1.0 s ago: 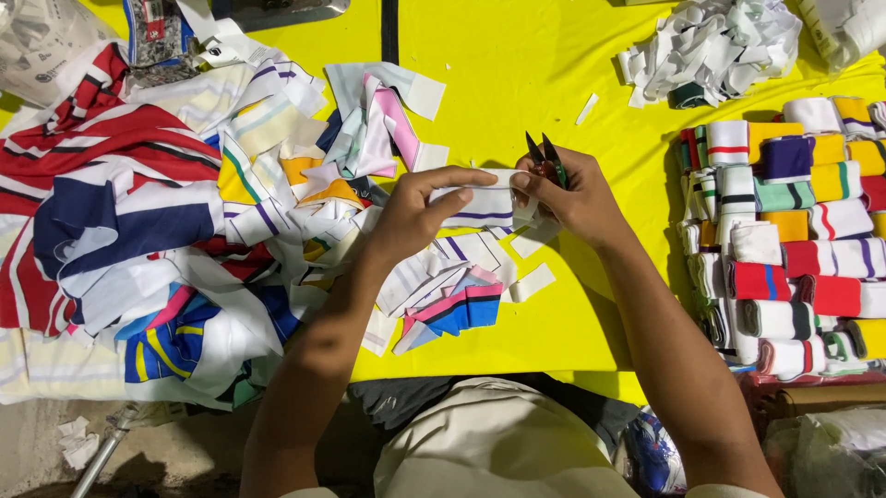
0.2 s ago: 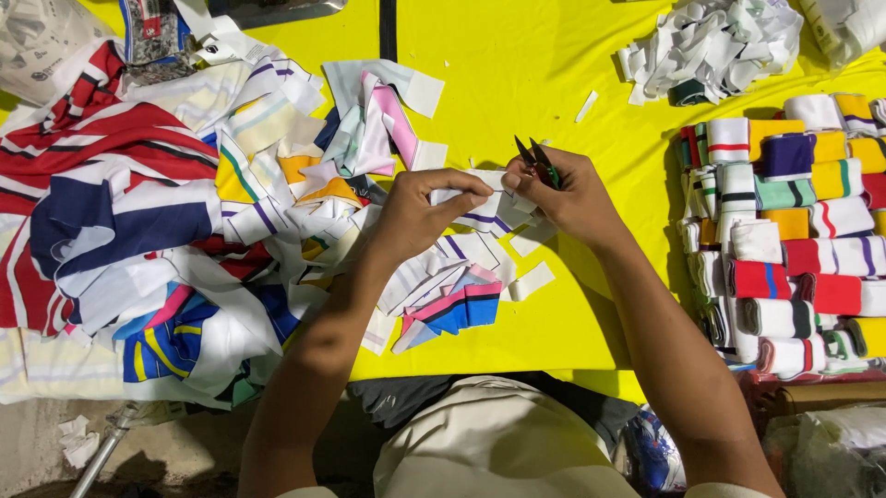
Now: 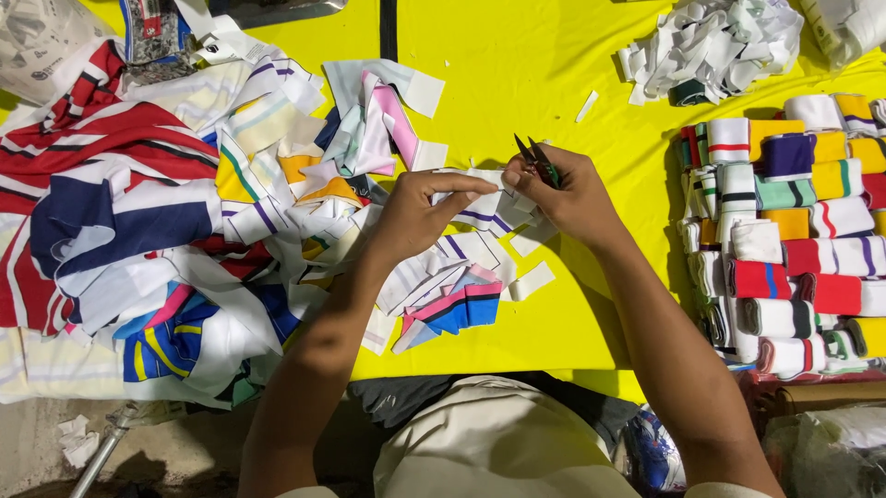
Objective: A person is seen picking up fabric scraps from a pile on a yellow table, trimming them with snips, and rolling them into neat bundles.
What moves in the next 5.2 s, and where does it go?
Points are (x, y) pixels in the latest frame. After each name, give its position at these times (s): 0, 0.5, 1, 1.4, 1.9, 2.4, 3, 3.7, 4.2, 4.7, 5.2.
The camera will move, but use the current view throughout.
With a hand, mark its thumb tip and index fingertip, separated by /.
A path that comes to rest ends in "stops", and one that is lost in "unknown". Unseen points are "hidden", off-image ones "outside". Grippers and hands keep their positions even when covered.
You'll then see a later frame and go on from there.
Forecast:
black and green thread snips: (540, 163) (511, 176) (507, 183) stops
left hand: (477, 191)/(494, 186) (471, 187)/(485, 178) (475, 185)/(478, 169) (480, 191)/(482, 170) (483, 190)/(484, 164) (482, 188)/(485, 162) (459, 176)/(471, 151) (453, 168)/(476, 156) (461, 175)/(473, 162) (471, 183)/(477, 162) (479, 188)/(483, 164)
right hand: (510, 177)/(506, 177) (531, 169)/(495, 175) (522, 183)/(503, 184) (510, 185)/(492, 182) (505, 182)/(486, 177) (504, 178)/(486, 177) (511, 178)/(492, 177) (513, 177)/(493, 175) (512, 179)/(493, 177) (512, 180)/(493, 179) (504, 180)/(486, 177)

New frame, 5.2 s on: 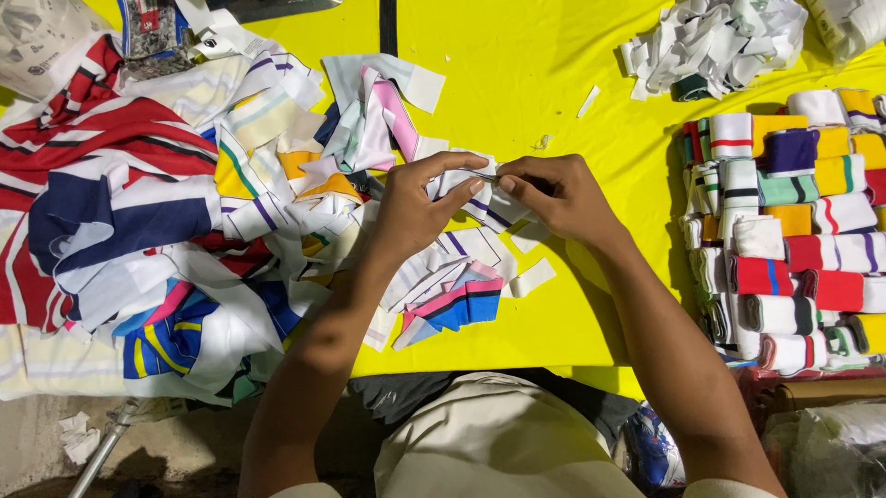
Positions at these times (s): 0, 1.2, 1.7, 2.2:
left hand: (480, 183)/(485, 160) (464, 171)/(480, 159) (468, 173)/(478, 159) (476, 179)/(479, 162)

